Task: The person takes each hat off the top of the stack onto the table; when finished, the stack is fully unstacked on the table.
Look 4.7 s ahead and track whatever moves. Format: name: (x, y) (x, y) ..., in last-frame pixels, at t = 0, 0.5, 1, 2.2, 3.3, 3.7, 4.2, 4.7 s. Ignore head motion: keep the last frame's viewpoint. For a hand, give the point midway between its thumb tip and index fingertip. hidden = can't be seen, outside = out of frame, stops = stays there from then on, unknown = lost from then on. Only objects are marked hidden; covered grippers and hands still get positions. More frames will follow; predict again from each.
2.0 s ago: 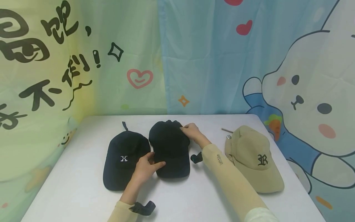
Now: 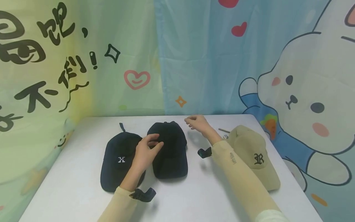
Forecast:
left hand: (166, 138) (179, 132) (196, 130) (227, 151) (235, 164) (239, 165) stops
right hand: (190, 119) (214, 107) (242, 106) (268, 126) (258, 136) stops

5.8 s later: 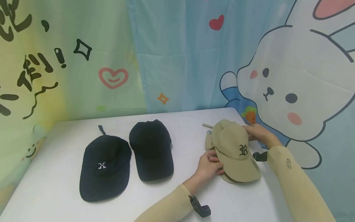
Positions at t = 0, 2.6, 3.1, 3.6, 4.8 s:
beige cap with gothic letter R: (235, 149) (231, 136) (223, 132) (218, 130) (199, 134)
left hand: (224, 157) (219, 142) (210, 139) (204, 138) (186, 139)
right hand: (242, 132) (243, 117) unknown

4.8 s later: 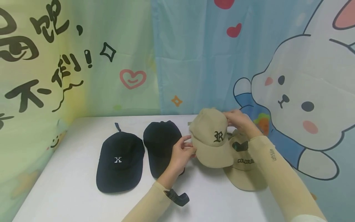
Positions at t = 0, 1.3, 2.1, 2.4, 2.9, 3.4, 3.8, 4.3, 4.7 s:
beige cap with gothic letter R: (211, 136) (206, 143) (204, 144) (204, 145) stops
left hand: (198, 141) (191, 146) (191, 148) (192, 148) (194, 153) (195, 152) (196, 151) stops
right hand: (223, 116) (218, 125) (216, 127) stops

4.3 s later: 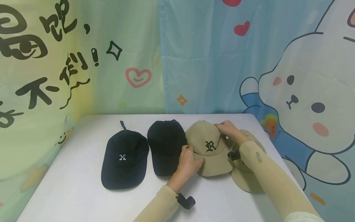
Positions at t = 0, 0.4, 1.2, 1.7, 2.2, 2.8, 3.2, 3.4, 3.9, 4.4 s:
left hand: (201, 150) (202, 150) (216, 135) (227, 135) (234, 143) (240, 160) (245, 166) (247, 170) (251, 175) (250, 181)
right hand: (221, 128) (220, 128) (231, 111) (260, 112) unknown

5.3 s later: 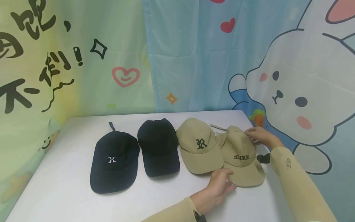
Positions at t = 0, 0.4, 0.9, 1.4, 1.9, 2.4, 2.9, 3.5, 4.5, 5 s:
beige cap with COLORADO lettering: (240, 155) (241, 155) (242, 154) (242, 152) (245, 152) (249, 149) (254, 142) (244, 131) (237, 135) (236, 138)
left hand: (232, 169) (231, 169) (232, 170) (233, 169) (233, 169) (239, 164) (246, 156) (236, 147) (229, 150) (230, 149)
right hand: (246, 133) (246, 133) (248, 133) (247, 134) (250, 135) (257, 130) (263, 121) (254, 108) (247, 114) (247, 117)

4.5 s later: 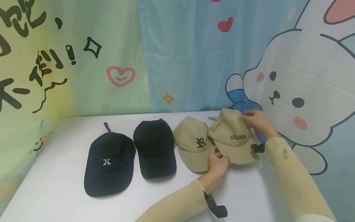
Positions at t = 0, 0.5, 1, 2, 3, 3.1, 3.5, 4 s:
beige cap with COLORADO lettering: (234, 136) (233, 139) (234, 141) (235, 144) stops
left hand: (226, 151) (227, 150) (229, 150) (232, 151) (236, 155) stops
right hand: (244, 115) (244, 118) (244, 120) (248, 126) stops

